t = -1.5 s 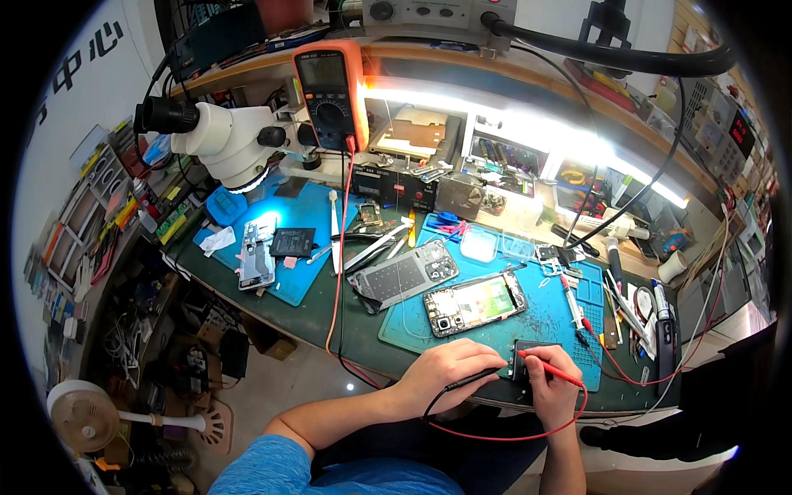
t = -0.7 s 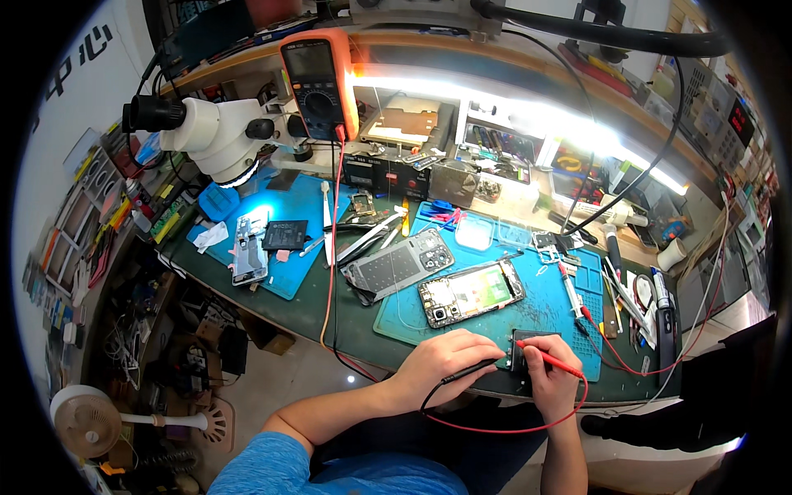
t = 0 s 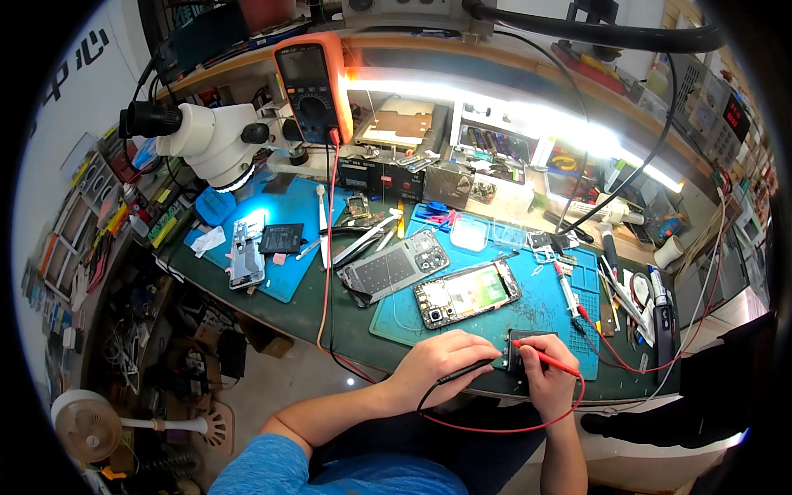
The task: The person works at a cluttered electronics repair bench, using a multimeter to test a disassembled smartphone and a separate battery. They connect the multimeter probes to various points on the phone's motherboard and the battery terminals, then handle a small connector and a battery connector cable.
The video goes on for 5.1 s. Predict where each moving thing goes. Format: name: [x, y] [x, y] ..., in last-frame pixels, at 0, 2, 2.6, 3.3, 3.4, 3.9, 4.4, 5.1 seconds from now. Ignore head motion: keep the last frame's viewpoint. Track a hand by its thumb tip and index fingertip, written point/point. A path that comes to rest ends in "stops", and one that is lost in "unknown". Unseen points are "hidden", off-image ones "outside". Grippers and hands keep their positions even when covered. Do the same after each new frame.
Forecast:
black multimeter probe: [465, 370] [459, 372] [455, 369] [452, 365] [441, 350] [464, 350] [466, 352] [472, 352]

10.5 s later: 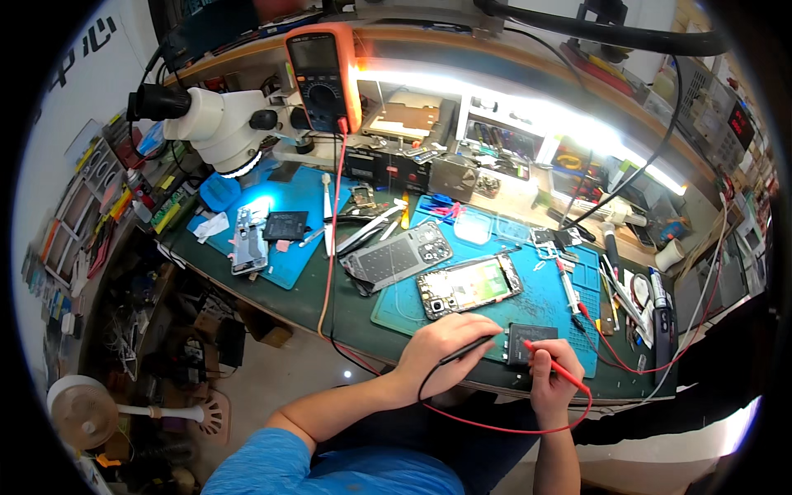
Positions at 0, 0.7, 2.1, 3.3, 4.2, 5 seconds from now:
red multimeter probe: [554, 366] [412, 413] stops
small black battery connector strip: [509, 251] [509, 251] [566, 281] hidden [525, 334] [520, 337]
left hand: [488, 346]/[498, 332] [380, 429]/[396, 430] [446, 325]/[469, 270] [522, 314]/[558, 298] [507, 341]/[513, 341] [508, 346]/[507, 349]
right hand: [535, 348]/[535, 347] [514, 308]/[515, 301] [549, 274]/[553, 269] [554, 319]/[556, 302] [528, 341]/[525, 317] [520, 345]/[527, 320]

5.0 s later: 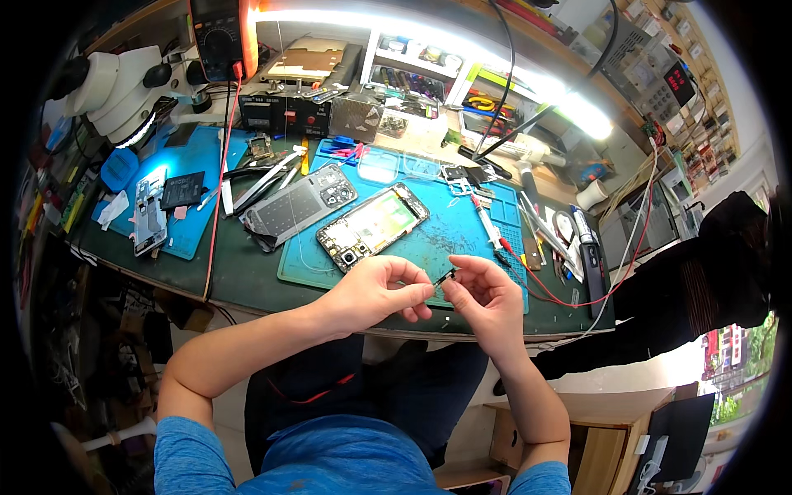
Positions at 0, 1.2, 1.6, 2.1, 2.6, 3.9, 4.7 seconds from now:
black phone battery with orange tab: [476, 284] [476, 284] [476, 284] [476, 284] [476, 284] [486, 287] [520, 233]
small black battery connector strip: [443, 277] [438, 283] [434, 285] [425, 301] [419, 307] [420, 271] [443, 260]
red and black alligator clip leads: [504, 251] [504, 251] [504, 251] [504, 251] [504, 251] [509, 299] [498, 274]
left hand: [431, 289]/[431, 293] [432, 289]/[440, 267] [430, 295]/[438, 272] [410, 302]/[423, 293] [397, 303]/[408, 294] [419, 283]/[419, 282] [440, 274]/[442, 270]
right hand: [445, 287]/[448, 259] [460, 280]/[452, 266] [454, 295]/[451, 277] [443, 312]/[441, 298] [458, 296]/[458, 282] [487, 309]/[500, 264] [499, 273]/[491, 263]

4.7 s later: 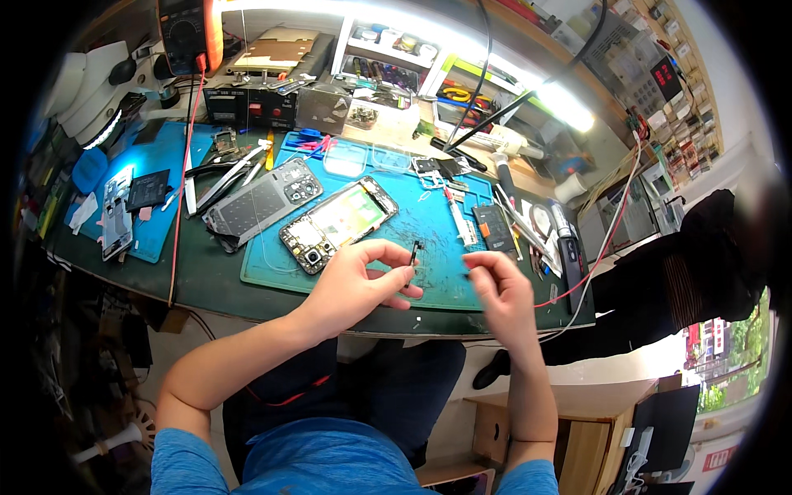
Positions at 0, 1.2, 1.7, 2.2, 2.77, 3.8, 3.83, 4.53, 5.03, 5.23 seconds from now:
red multimeter probe: [321, 381] [321, 381] [321, 381] [321, 381] [321, 381] [321, 381] [321, 381] [321, 381] [305, 385] [309, 406]
red and black alligator clip leads: [471, 271] [449, 268] [445, 269] [443, 269] [445, 269] [438, 273] [438, 273] [430, 269] stops
left hand: [410, 272]/[413, 268] [415, 276]/[416, 265] [416, 274]/[417, 265] [416, 273]/[417, 266] [424, 264]/[420, 269] [420, 272]/[412, 276] [420, 272]/[412, 277] [389, 288]/[392, 276] [293, 411]/[282, 391] [308, 417]/[301, 401]
right hand: [473, 269]/[465, 259] [442, 272]/[447, 269] [440, 273]/[445, 269] [437, 275]/[442, 268] [445, 272]/[452, 261] [442, 275]/[448, 265] [442, 275]/[448, 265] [434, 273]/[435, 259] [394, 371]/[385, 358] [328, 412]/[313, 388]

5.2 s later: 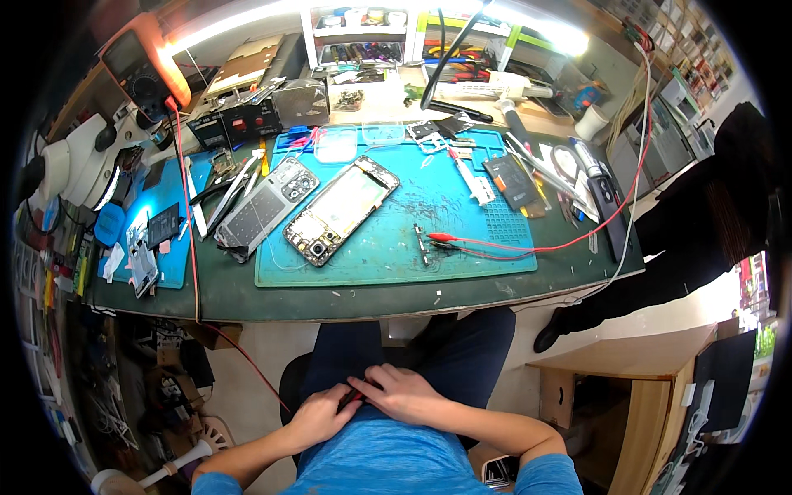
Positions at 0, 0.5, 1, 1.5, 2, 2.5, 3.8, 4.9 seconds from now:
red multimeter probe: [355, 396] [395, 419] [486, 295] [479, 307] [476, 308] [475, 310] [483, 294] [485, 268]
black multimeter probe: hidden [367, 427] [355, 291] [364, 295] [367, 298] [367, 298] [395, 285] [403, 248]
left hand: [357, 407]/[348, 392] [386, 413]/[406, 386] [396, 283]/[407, 256] [402, 290]/[408, 263] [402, 292]/[410, 264] [402, 292]/[410, 264] [420, 281]/[422, 262] [421, 258]/[422, 243]
right hand: [374, 400]/[355, 378] [398, 403]/[392, 389] [461, 282]/[464, 259] [447, 287]/[449, 274] [445, 291]/[447, 274] [443, 291]/[445, 274] [458, 276]/[460, 277] [456, 246]/[460, 251]

